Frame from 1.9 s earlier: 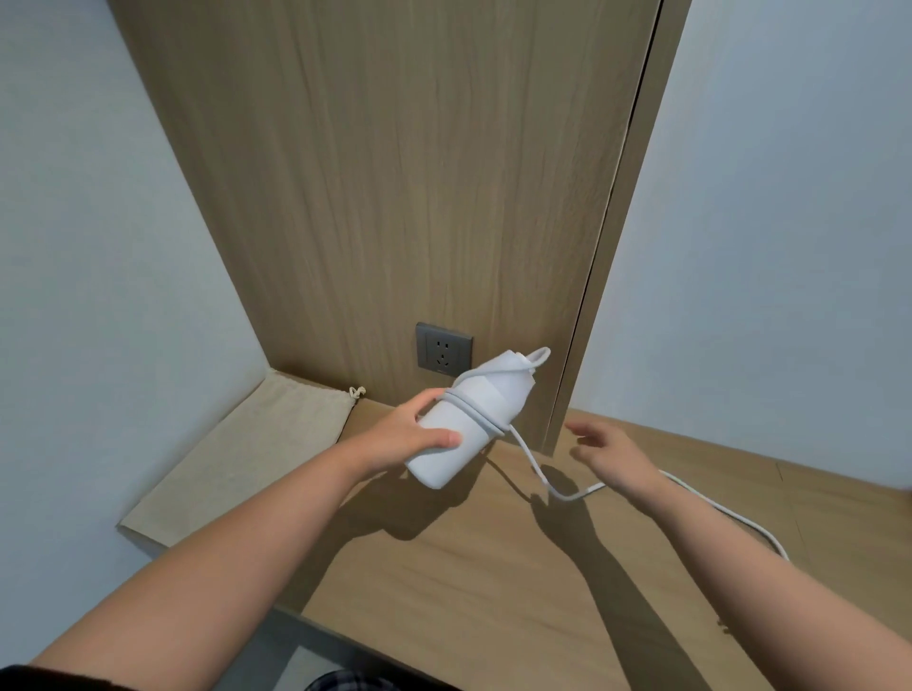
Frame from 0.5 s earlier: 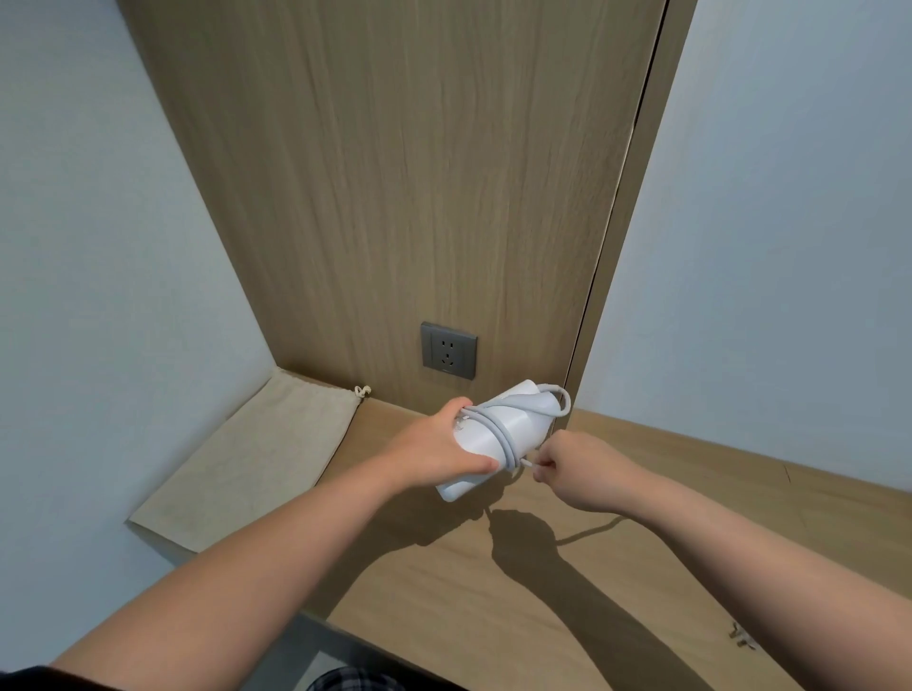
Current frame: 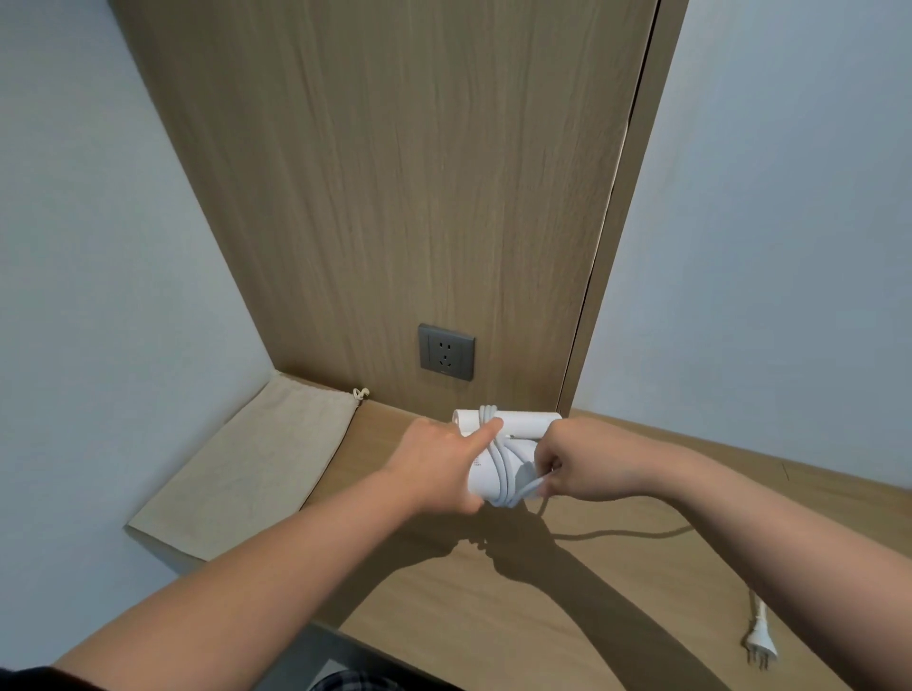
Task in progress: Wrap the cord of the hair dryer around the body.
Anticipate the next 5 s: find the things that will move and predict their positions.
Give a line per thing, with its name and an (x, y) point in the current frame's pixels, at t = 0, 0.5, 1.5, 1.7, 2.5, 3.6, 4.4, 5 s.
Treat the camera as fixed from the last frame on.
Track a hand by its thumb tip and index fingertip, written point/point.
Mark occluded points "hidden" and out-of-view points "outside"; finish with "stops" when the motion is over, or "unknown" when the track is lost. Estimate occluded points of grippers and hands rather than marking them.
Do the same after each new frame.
white hair dryer with cord: (506, 459) (523, 483) (549, 466) (551, 464) (528, 431) (502, 433) (500, 457) (502, 460)
left hand: (486, 479)/(503, 402) (473, 517)/(504, 438) (485, 493)/(526, 417) (481, 489)/(524, 416) (475, 481)/(498, 384) (491, 448)/(479, 407) (478, 480)/(497, 402) (479, 493)/(485, 406)
right hand: (535, 486)/(553, 489) (544, 435)/(545, 440) (550, 402)/(537, 401) (552, 404)/(535, 405) (566, 399)/(553, 397) (542, 450)/(550, 470) (540, 474)/(552, 481) (560, 387)/(560, 396)

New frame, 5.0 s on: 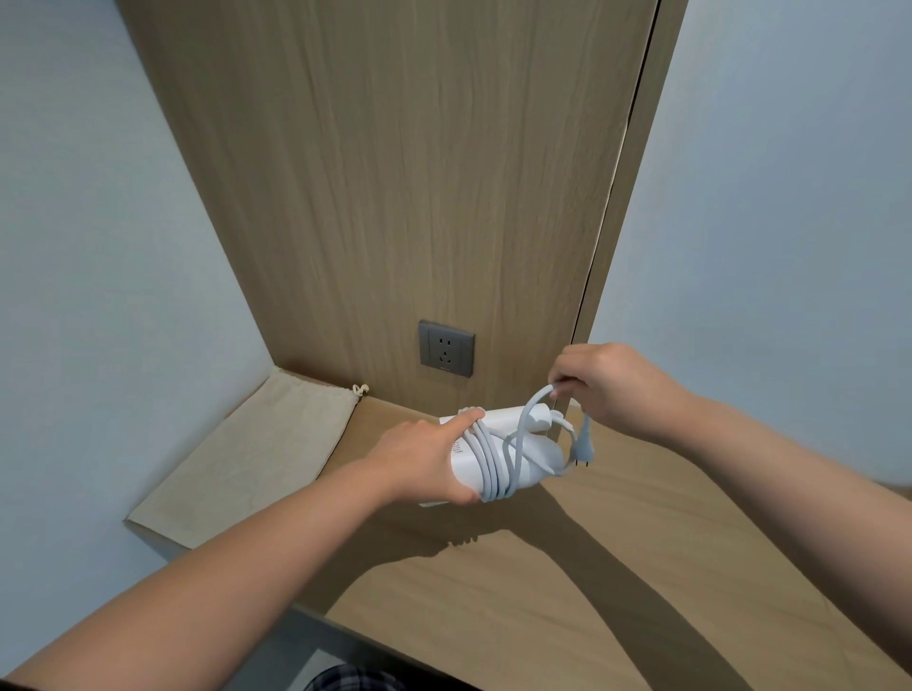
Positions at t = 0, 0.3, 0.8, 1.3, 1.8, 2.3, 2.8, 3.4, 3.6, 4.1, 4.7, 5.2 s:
white hair dryer with cord: (502, 453) (503, 452) (511, 456) (522, 460) (530, 459) (513, 455) (505, 456) (481, 434) (477, 420) (494, 419) (507, 426) (509, 434)
left hand: (479, 486)/(485, 401) (483, 486)/(486, 401) (490, 492)/(491, 418) (507, 494)/(510, 405) (512, 493)/(515, 395) (507, 490)/(502, 400) (502, 485)/(502, 393) (474, 444)/(460, 402) (465, 427)/(467, 410) (485, 419)/(483, 412) (513, 454)/(486, 372) (518, 465)/(495, 377)
right hand: (560, 381)/(559, 390) (565, 384)/(564, 390) (569, 379)/(573, 387) (557, 395)/(558, 405) (537, 417)/(539, 419) (530, 476)/(509, 423) (508, 449)/(503, 435) (582, 400)/(584, 423) (550, 448)/(545, 443) (564, 417)/(551, 428) (534, 429)/(519, 378) (530, 432)/(491, 389)

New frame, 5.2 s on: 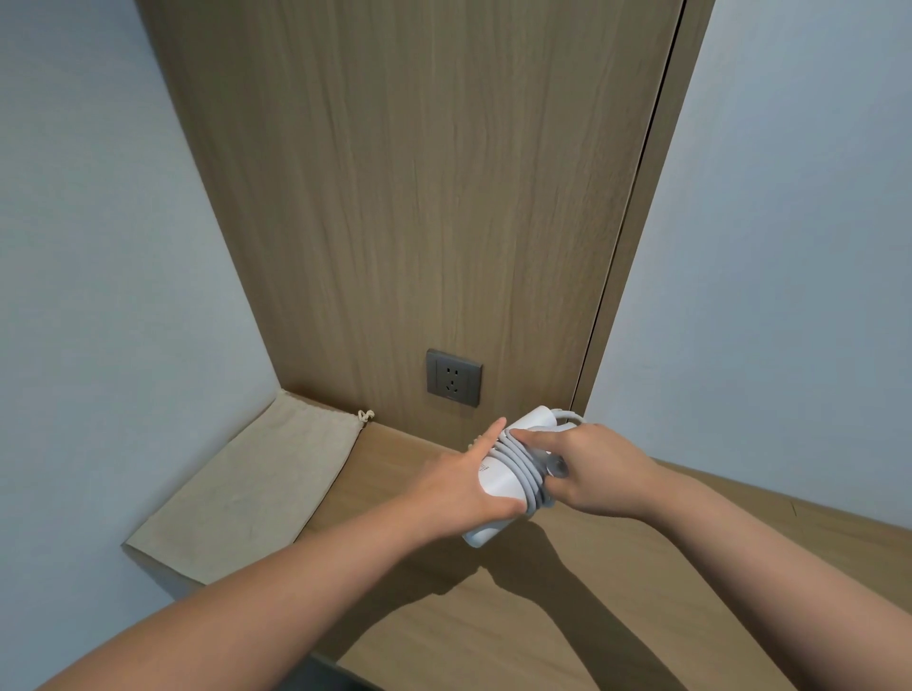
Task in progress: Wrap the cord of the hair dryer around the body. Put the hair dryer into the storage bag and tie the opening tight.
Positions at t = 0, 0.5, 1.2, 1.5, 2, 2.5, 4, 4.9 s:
white hair dryer with cord: (516, 470) (511, 462) (512, 470) (516, 462) (519, 468) (508, 467) (508, 488) (572, 571)
beige cloth drawstring bag: (254, 482) (254, 482) (254, 482) (254, 482) (254, 482) (254, 482) (383, 512) (398, 521)
left hand: (526, 502)/(503, 410) (515, 488)/(491, 411) (503, 503)/(510, 417) (504, 498)/(516, 414) (508, 507)/(523, 422) (482, 516)/(482, 410) (353, 570)/(373, 567) (456, 560)/(453, 573)
right hand: (538, 469)/(499, 423) (533, 453)/(547, 445) (545, 455)/(521, 498) (551, 449)/(526, 483) (544, 447)/(541, 482) (536, 454)/(537, 470) (536, 470)/(541, 484) (603, 555)/(594, 582)

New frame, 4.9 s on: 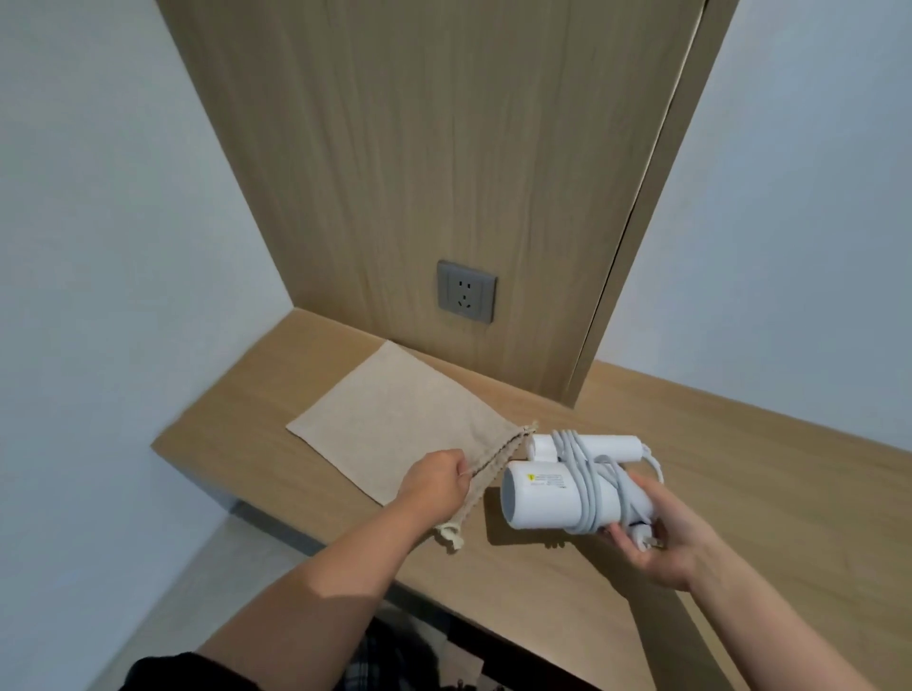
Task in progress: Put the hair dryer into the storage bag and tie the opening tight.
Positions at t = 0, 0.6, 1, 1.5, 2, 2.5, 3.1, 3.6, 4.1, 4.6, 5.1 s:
white hair dryer with cord: (577, 484) (556, 480) (568, 493) (568, 472) (561, 453) (556, 448) (546, 449) (552, 454) (549, 456) (549, 457) (532, 448)
beige cloth drawstring bag: (402, 430) (402, 435) (401, 432) (412, 439) (428, 440) (426, 433) (428, 436) (426, 439) (426, 435) (429, 435) (419, 425)
left hand: (463, 470)/(459, 482) (492, 437)/(494, 445) (500, 418)/(495, 436) (500, 464)/(499, 474) (519, 450)/(514, 459) (527, 456)/(499, 468) (503, 482)/(493, 491) (501, 495)/(490, 505) (506, 499)/(497, 511) (502, 499)/(493, 508) (509, 458)/(500, 466)
right hand: (611, 470)/(599, 495) (599, 477)/(593, 487) (616, 483)/(609, 490) (601, 463)/(590, 483) (577, 446)/(570, 459) (556, 441)/(548, 458) (560, 469)/(538, 457) (558, 497)/(558, 494) (545, 515)/(512, 493) (596, 458)/(593, 454) (566, 451)/(560, 437)

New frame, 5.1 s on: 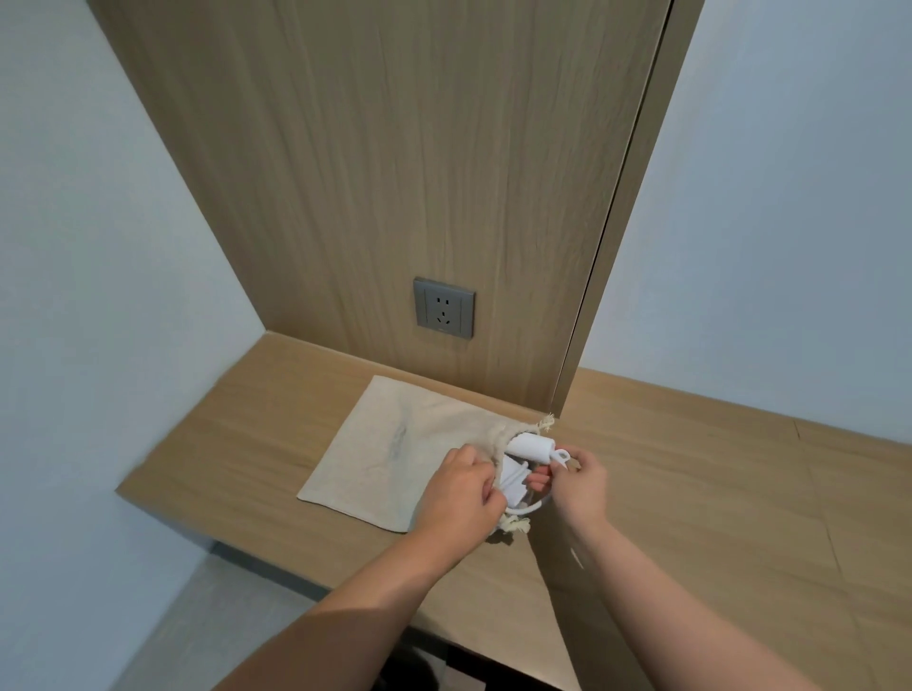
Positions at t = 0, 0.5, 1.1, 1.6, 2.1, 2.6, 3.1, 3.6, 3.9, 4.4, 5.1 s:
white hair dryer with cord: (523, 464) (509, 471) (501, 495) (506, 415) hidden hidden hidden hidden hidden hidden hidden
beige cloth drawstring bag: (406, 453) (409, 451) (421, 448) (501, 422) (509, 399) (505, 389) (507, 416) (513, 420) (511, 421) (506, 417) (506, 412)
left hand: (501, 477)/(492, 486) (480, 482)/(467, 493) (460, 503)/(465, 488) (440, 369)/(456, 373) (434, 322)/(434, 311) (365, 293)/(367, 281) (518, 335)/(502, 289) (519, 364)/(513, 356) (518, 359)/(509, 361) (484, 356)/(475, 353) (462, 345)/(456, 360)
right hand: (556, 465)/(550, 450) (556, 444)/(546, 407) (551, 430)/(541, 439) (577, 360)/(580, 385) (580, 296)/(589, 324) (697, 262)/(687, 259) (613, 228)/(608, 229) (635, 250)/(637, 224) (601, 328)/(598, 373) (571, 313)/(588, 346) (573, 317)/(576, 353)

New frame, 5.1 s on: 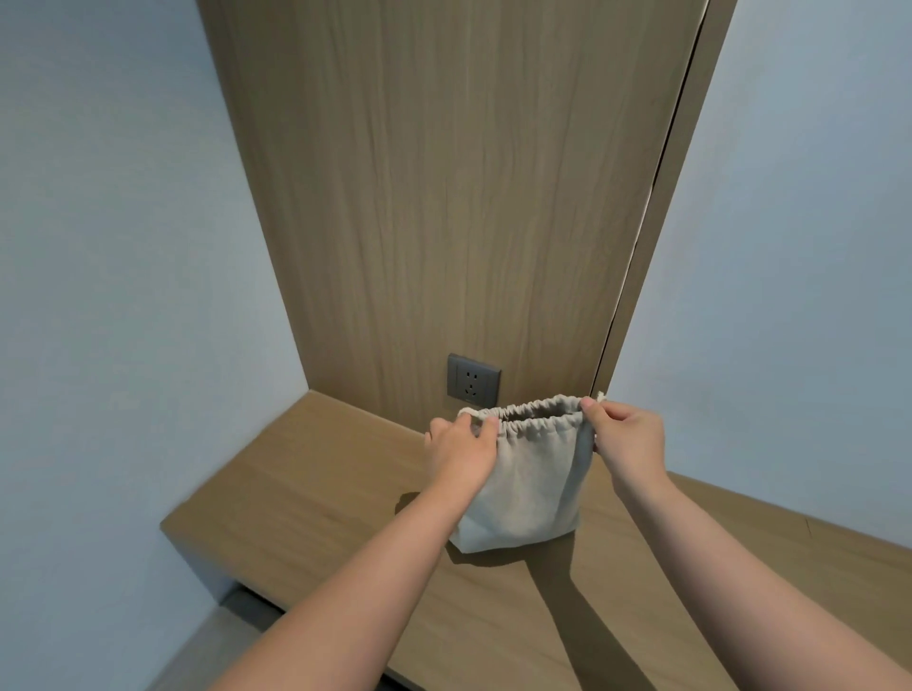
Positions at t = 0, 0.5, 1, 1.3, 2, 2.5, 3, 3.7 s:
beige cloth drawstring bag: (523, 477) (525, 468) (515, 475) (519, 497) (510, 495) (447, 480) (334, 425) (337, 464)
left hand: (488, 414)/(481, 427) (479, 381)/(495, 387) (414, 381)/(432, 388) (455, 378)/(443, 377) (521, 452)/(509, 433) (456, 410)/(453, 397) (294, 428)/(303, 417) (342, 486)/(322, 438)
right hand: (584, 398)/(586, 430) (607, 386)/(596, 389) (628, 381)/(613, 387) (584, 357)/(572, 371) (551, 434)/(547, 413) (473, 434)/(481, 443) (355, 441)/(343, 437) (362, 470)/(386, 443)

